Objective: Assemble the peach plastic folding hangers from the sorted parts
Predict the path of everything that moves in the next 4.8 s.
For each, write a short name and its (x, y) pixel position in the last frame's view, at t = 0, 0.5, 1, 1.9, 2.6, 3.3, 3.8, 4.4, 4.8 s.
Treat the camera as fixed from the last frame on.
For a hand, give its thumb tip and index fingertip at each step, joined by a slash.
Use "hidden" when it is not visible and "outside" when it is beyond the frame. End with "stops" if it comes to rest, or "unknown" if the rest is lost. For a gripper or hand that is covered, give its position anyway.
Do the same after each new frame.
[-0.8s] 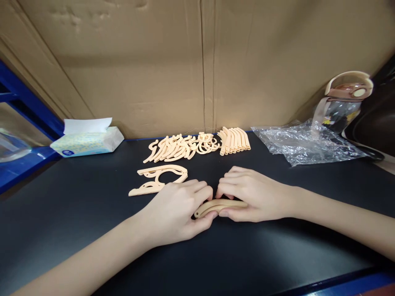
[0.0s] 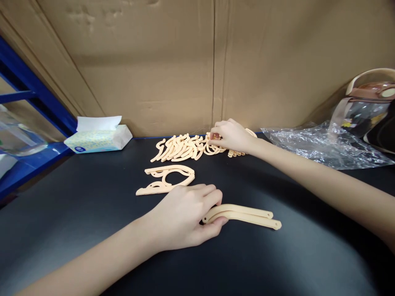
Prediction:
peach hanger hook: hidden (209, 143) (219, 162) (221, 182) stops
right hand: (211, 140)/(214, 141) (209, 141)/(210, 143) (223, 168)/(228, 171) (225, 190)/(231, 192) (224, 192)/(232, 195) (225, 191)/(231, 194) stops

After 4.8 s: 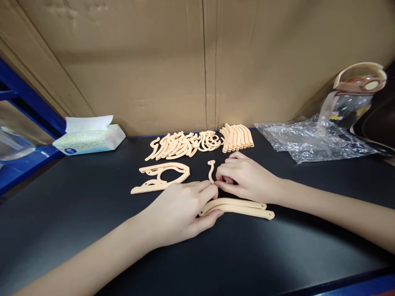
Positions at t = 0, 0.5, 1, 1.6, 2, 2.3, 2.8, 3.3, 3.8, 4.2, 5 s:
left hand: (220, 211)/(209, 210) (219, 210)/(209, 208) (218, 211)/(208, 210) (217, 192)/(214, 185) (214, 193)/(218, 182) (211, 189)/(218, 182) (207, 184)/(216, 177) (165, 143)/(166, 144) (175, 153)/(170, 153) (174, 154)/(170, 155) (186, 159)/(185, 155)
right hand: (217, 183)/(222, 186) (217, 178)/(225, 181) (229, 192)/(231, 191) (233, 180)/(228, 173) (230, 185)/(230, 177) (230, 181)/(230, 174) (230, 181)/(232, 175) (235, 178)/(227, 180) (235, 179)/(229, 183) stops

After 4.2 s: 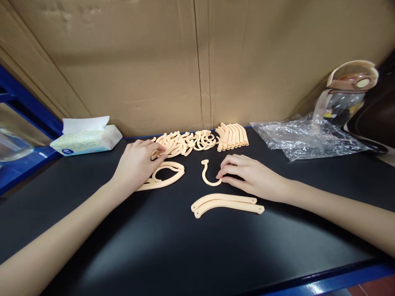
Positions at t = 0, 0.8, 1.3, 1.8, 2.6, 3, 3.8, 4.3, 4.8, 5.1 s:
notched peach hanger connector: hidden hidden hidden hidden hidden hidden hidden (168, 152) (171, 150) (205, 167)
left hand: (167, 154)/(163, 155) (178, 158)/(178, 155) (184, 163)/(185, 159) (185, 163)/(185, 156) (185, 161)/(179, 142) (183, 158)/(179, 137) (173, 154)/(173, 153) (176, 153)/(171, 155) (176, 148)/(172, 150) (199, 164)/(195, 167)
right hand: (224, 179)/(219, 180) (224, 180)/(219, 181) (223, 180)/(218, 180) (223, 180)/(218, 180) (223, 180)/(218, 180) (223, 180)/(218, 180) (223, 180)/(218, 181) (223, 181)/(218, 181) (223, 180)/(217, 179) (227, 171)/(219, 165)

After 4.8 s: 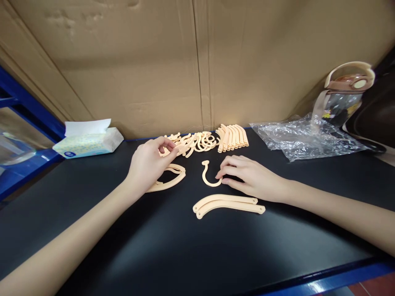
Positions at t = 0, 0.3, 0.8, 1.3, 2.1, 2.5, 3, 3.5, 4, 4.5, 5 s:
notched peach hanger connector: (172, 151) (205, 168) (221, 161) (233, 166) (232, 168) stops
left hand: (177, 150)/(173, 152) (200, 165)/(197, 168) (202, 173)/(202, 168) (210, 199)/(218, 196) (218, 215)/(214, 201) (194, 172)/(193, 171) (152, 150)/(146, 151) (159, 150)/(158, 151) (164, 155)/(159, 157) (160, 157)/(157, 159) (161, 152)/(158, 155)
right hand: (224, 181)/(218, 180) (228, 172)/(220, 166) (230, 166)/(225, 162) (237, 168)/(236, 168) (241, 170)/(238, 172) stops

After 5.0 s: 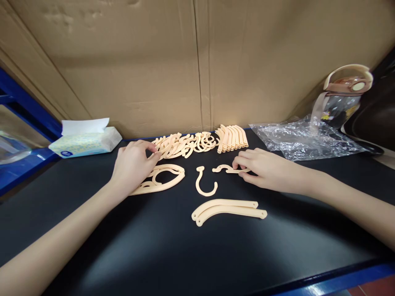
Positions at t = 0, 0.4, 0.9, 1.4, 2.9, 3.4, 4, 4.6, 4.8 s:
notched peach hanger connector: (158, 151) (191, 142) (230, 151) (229, 178) (225, 165) (229, 161) (229, 167) stops
left hand: (160, 152)/(157, 156) (182, 156)/(177, 164) (206, 183)/(208, 181) (208, 189)/(215, 180) (203, 182)/(205, 175) (204, 183)/(207, 171) (205, 184)/(208, 176) stops
right hand: (241, 172)/(238, 173) (233, 174)/(227, 169) (237, 157)/(232, 161) (228, 181)/(238, 176) (232, 165)/(229, 168) (230, 165)/(235, 167) (230, 168)/(234, 169) (232, 173)/(236, 170) (234, 168)/(234, 170)

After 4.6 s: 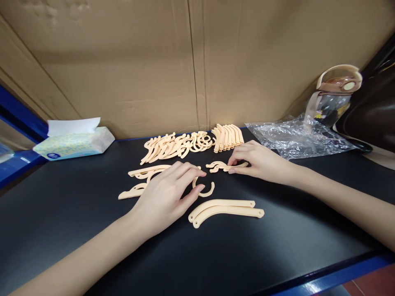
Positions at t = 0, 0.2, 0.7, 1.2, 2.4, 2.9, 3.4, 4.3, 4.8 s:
left hand: (200, 186)/(204, 178) (201, 186)/(204, 177) (201, 186)/(205, 179) (201, 186)/(205, 180) (202, 188)/(205, 181) (204, 189)/(206, 181) (211, 200)/(213, 182) unknown
right hand: (229, 172)/(232, 170) (231, 168)/(231, 170) (235, 165)/(230, 169) (233, 171)/(232, 171) (233, 166)/(232, 168) (233, 168)/(236, 171) (231, 176)/(233, 176) (234, 172)/(233, 172) (233, 162)/(234, 162)

